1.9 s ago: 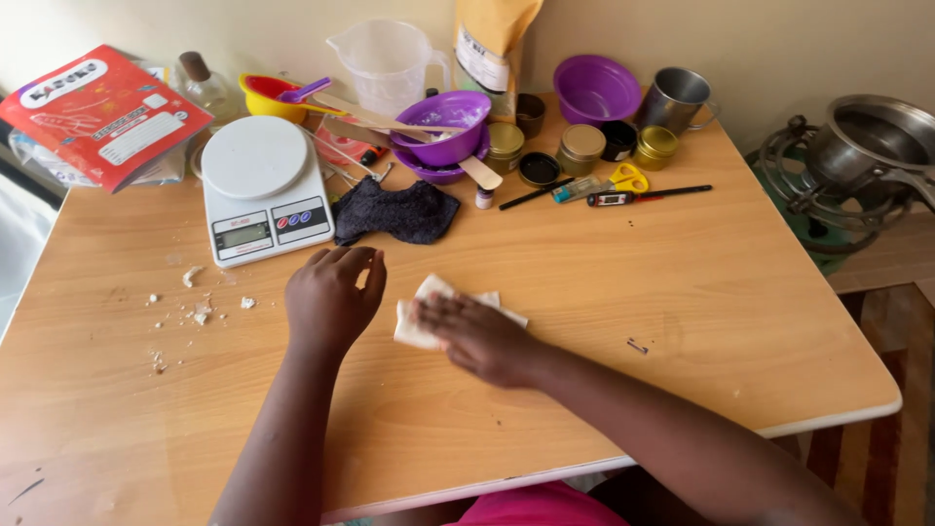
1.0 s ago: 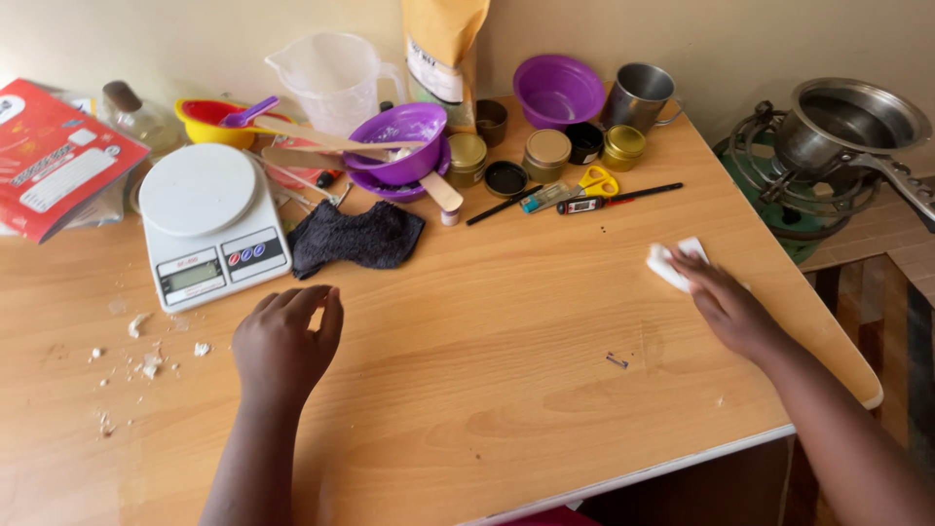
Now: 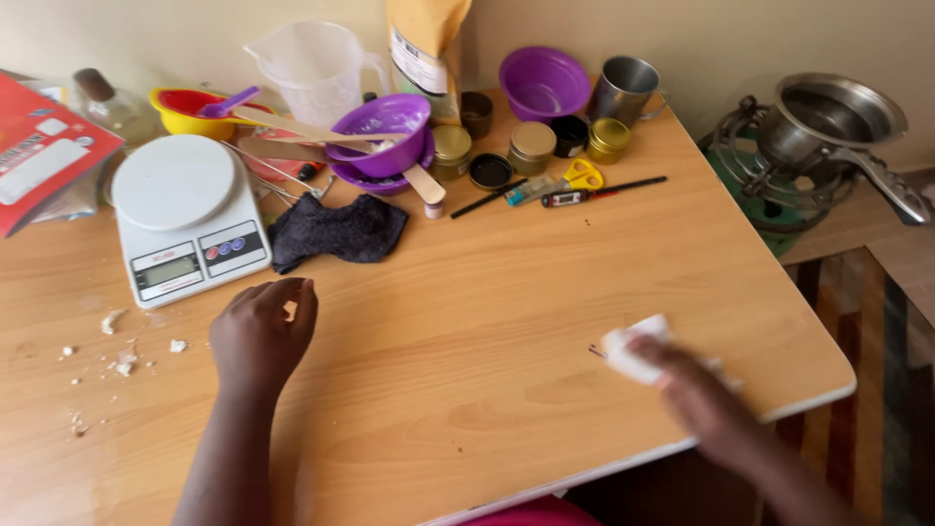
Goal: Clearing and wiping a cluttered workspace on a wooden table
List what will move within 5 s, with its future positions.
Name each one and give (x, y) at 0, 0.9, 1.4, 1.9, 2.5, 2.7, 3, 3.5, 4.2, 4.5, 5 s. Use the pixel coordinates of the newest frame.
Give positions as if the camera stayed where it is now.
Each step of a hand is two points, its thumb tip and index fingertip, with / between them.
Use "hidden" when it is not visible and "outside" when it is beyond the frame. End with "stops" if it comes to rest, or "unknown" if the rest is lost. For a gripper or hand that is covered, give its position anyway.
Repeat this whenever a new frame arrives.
white paper towel: (643, 351) (385, 333) (557, 371) (586, 251) (386, 346) (455, 363) (698, 325) (472, 408) (363, 349) (361, 374) (241, 428)
left hand: (302, 284)/(306, 301) (308, 281)/(303, 290) (307, 286)/(309, 298) (313, 283)/(310, 288) (294, 281)/(291, 284) (297, 282)/(294, 285) (308, 285)/(313, 294) (372, 316)/(364, 315) (438, 370)/(413, 324) (400, 428)/(394, 375) (268, 477)/(268, 420)
right hand: (663, 381)/(636, 347) (403, 364)/(364, 343) (577, 404)/(538, 377) (594, 278)/(567, 248) (408, 373)/(366, 357) (486, 391)/(446, 376) (707, 361)/(682, 321) (492, 397)/(482, 350) (625, 368)/(594, 347) (574, 365)/(540, 361) (453, 385)/(426, 398)

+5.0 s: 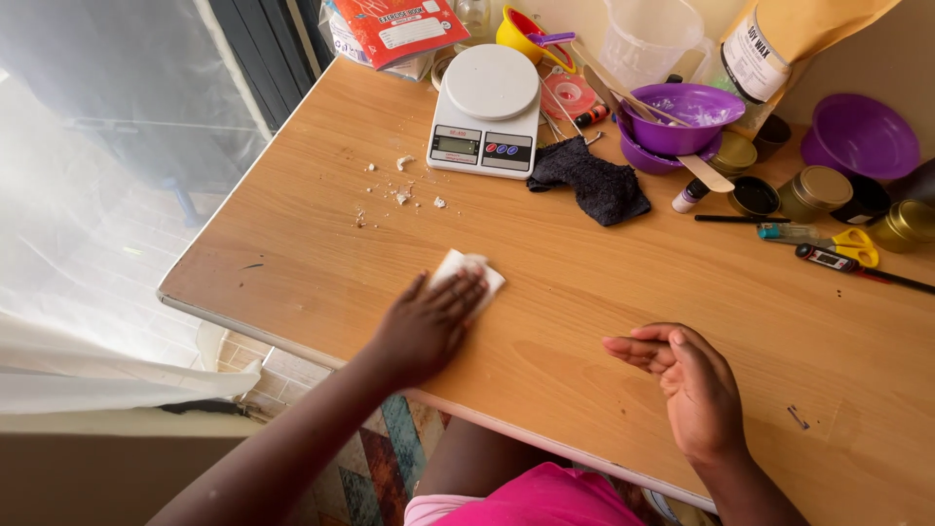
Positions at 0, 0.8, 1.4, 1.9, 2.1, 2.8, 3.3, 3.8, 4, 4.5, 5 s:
white paper towel: (466, 281) (506, 259) stops
white digital kitchen scale: (488, 113) (490, 108) (564, 238) (729, 351) (727, 343) stops
wide wooden craft stick: (640, 105) (640, 105) (640, 105) (640, 105) (640, 105) (640, 105) (640, 105) (636, 91) (633, 65) (747, 148) (846, 262)
left hand: (468, 327)/(487, 286) (456, 65)/(452, 94) (526, 215)/(507, 211) (722, 336)/(658, 301) (703, 338)/(654, 298) (605, 27)/(580, 41) (589, 20)/(584, 15) (608, 68)/(583, 44) (618, 35)/(611, 6) (763, 155)/(760, 141) (745, 84)/(759, 62)
right hand: (678, 339)/(637, 339) (519, 132)/(526, 115) (617, 279)/(624, 237) (779, 400)/(781, 365) (775, 389)/(770, 355) (826, 377)/(831, 345) (839, 387)/(830, 363) (830, 389)/(822, 363) (843, 400)/(833, 373) (823, 377)/(852, 344) (851, 260)/(856, 249)

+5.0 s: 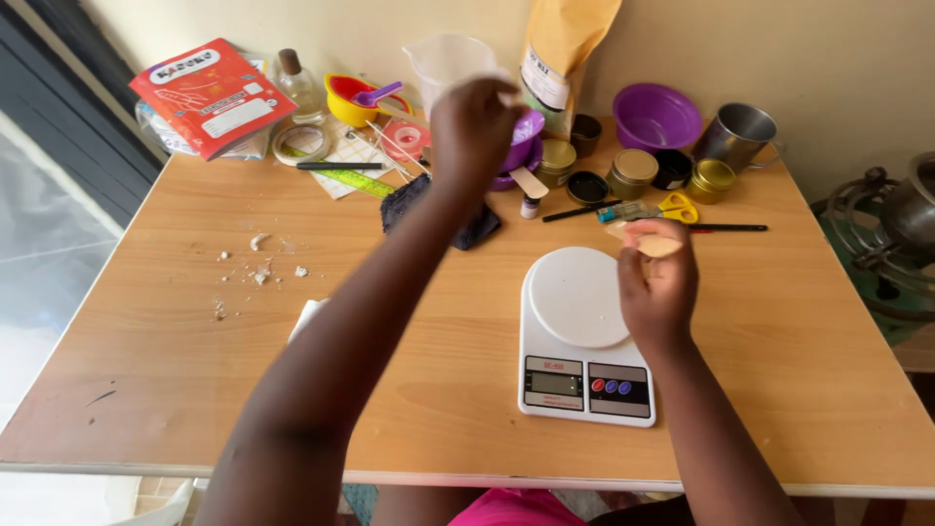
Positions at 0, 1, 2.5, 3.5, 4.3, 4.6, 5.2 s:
wide wooden craft stick: (646, 238) (677, 230) (718, 229) (694, 246) (672, 244) (617, 227) (704, 271)
left hand: (505, 116)/(510, 96) (590, 351)/(549, 255) (577, 342)/(532, 246) (578, 342)/(531, 246) (572, 341)/(502, 232) stops
right hand: (632, 241)/(632, 231) (676, 205)/(673, 190) (736, 197)/(710, 207) (709, 209)/(688, 220) (689, 220)/(688, 219) (634, 201)/(638, 197) (734, 235)/(717, 237)

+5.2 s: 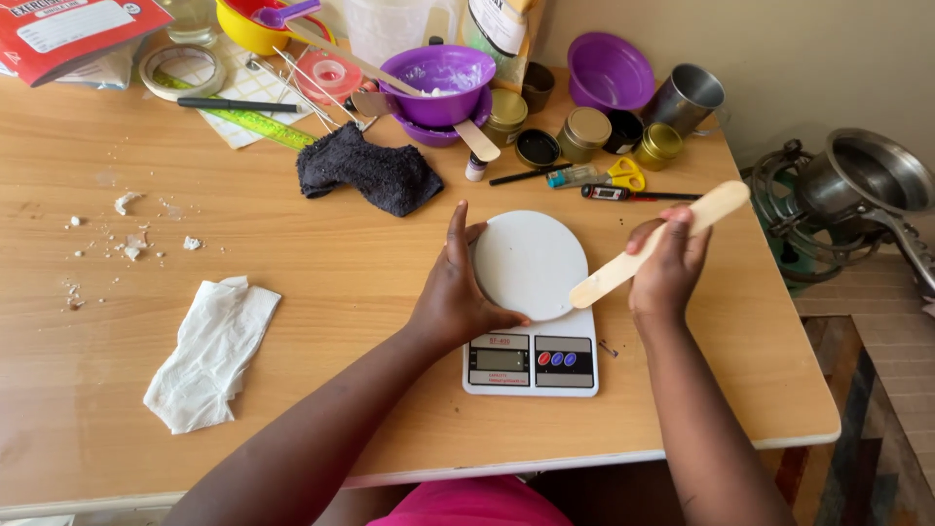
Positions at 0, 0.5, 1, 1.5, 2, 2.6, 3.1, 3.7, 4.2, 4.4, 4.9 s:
white digital kitchen scale: (530, 302) (519, 284) stops
wide wooden craft stick: (659, 244) (709, 248) (652, 233) (665, 232) (657, 236) (660, 247) (673, 241) (665, 249) (664, 256) (645, 257) (678, 290)
left hand: (525, 323)/(456, 202) (517, 306)/(446, 200) (516, 303)/(454, 201) (518, 302)/(456, 201) (518, 300)/(458, 202) (519, 298)/(462, 202) (526, 308)/(463, 198) (525, 307)/(464, 199) (524, 307)/(466, 199) (525, 306)/(465, 199) (472, 252)/(447, 211)
right hand: (696, 210)/(678, 211) (743, 224)/(728, 228) (678, 204)/(664, 209) (691, 208)/(684, 206) (683, 216)/(676, 212) (692, 224)/(679, 226) (692, 223)/(684, 222) (689, 231)/(679, 229) (688, 233)/(691, 227) (676, 231)/(666, 230) (679, 274)/(684, 275)

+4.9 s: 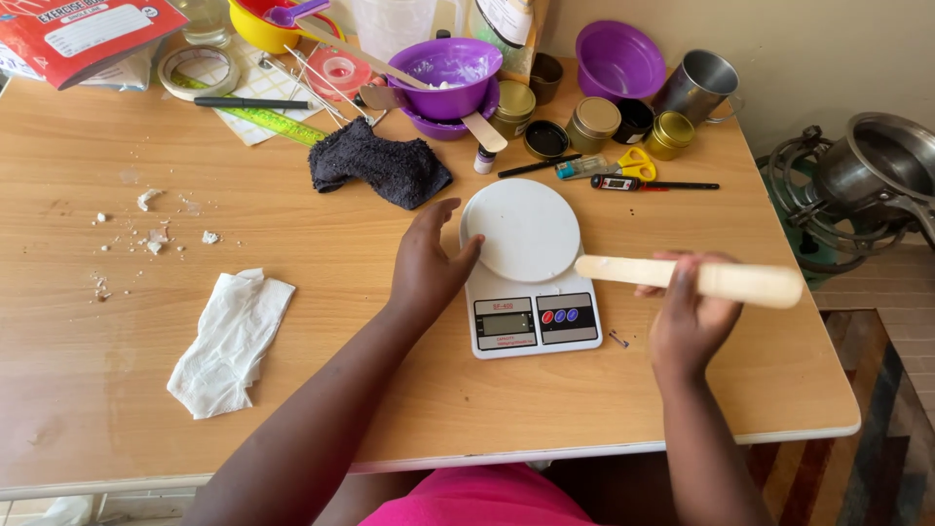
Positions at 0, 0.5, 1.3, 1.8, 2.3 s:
wide wooden craft stick: (687, 276) (630, 355) (597, 362) (594, 347) (598, 344)
left hand: (480, 241)/(455, 201) (472, 238)/(462, 212) (512, 311)/(469, 200) stops
right hand: (687, 260)/(693, 261) (615, 353)/(616, 344) (581, 349)/(583, 354) (579, 335)/(582, 337) (578, 329)/(580, 329)

